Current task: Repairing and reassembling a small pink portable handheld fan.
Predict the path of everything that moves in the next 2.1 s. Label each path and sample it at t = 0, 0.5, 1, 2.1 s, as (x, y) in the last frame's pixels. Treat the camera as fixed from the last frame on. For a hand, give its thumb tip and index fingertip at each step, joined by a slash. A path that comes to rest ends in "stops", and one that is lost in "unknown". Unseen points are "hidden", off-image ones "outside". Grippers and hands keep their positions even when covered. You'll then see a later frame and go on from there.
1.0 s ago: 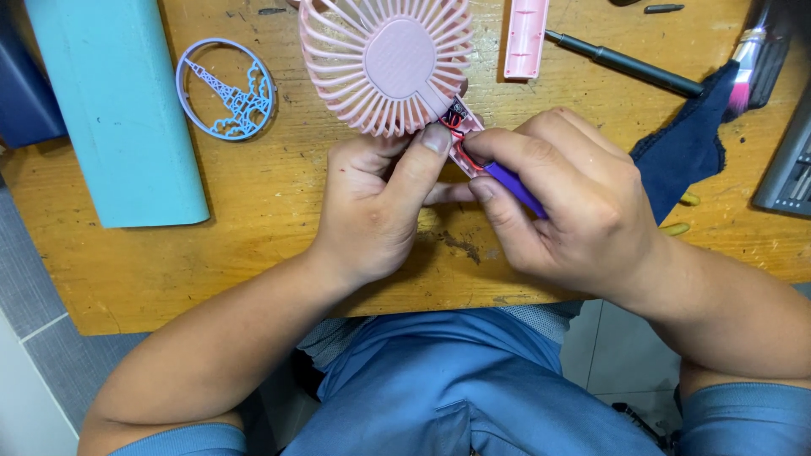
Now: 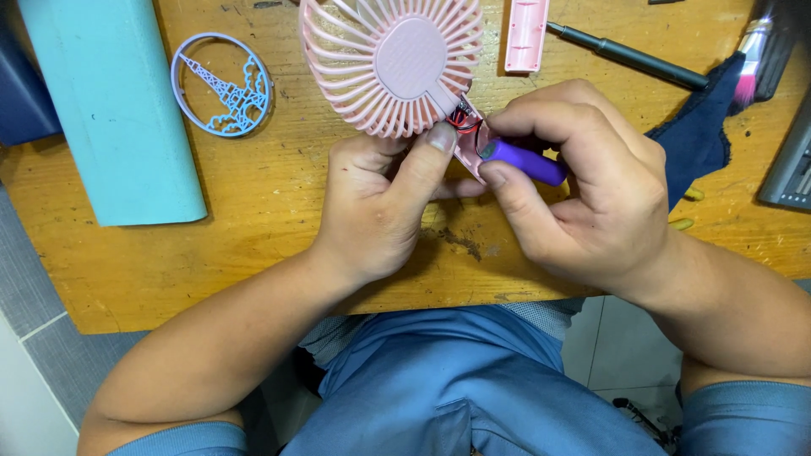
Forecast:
purple cylindrical battery: (523, 161) (520, 153) (516, 152) (504, 151)
right hand: (486, 161)/(505, 117) (475, 152)/(495, 112) (473, 154)/(495, 117) (459, 159)/(502, 125)

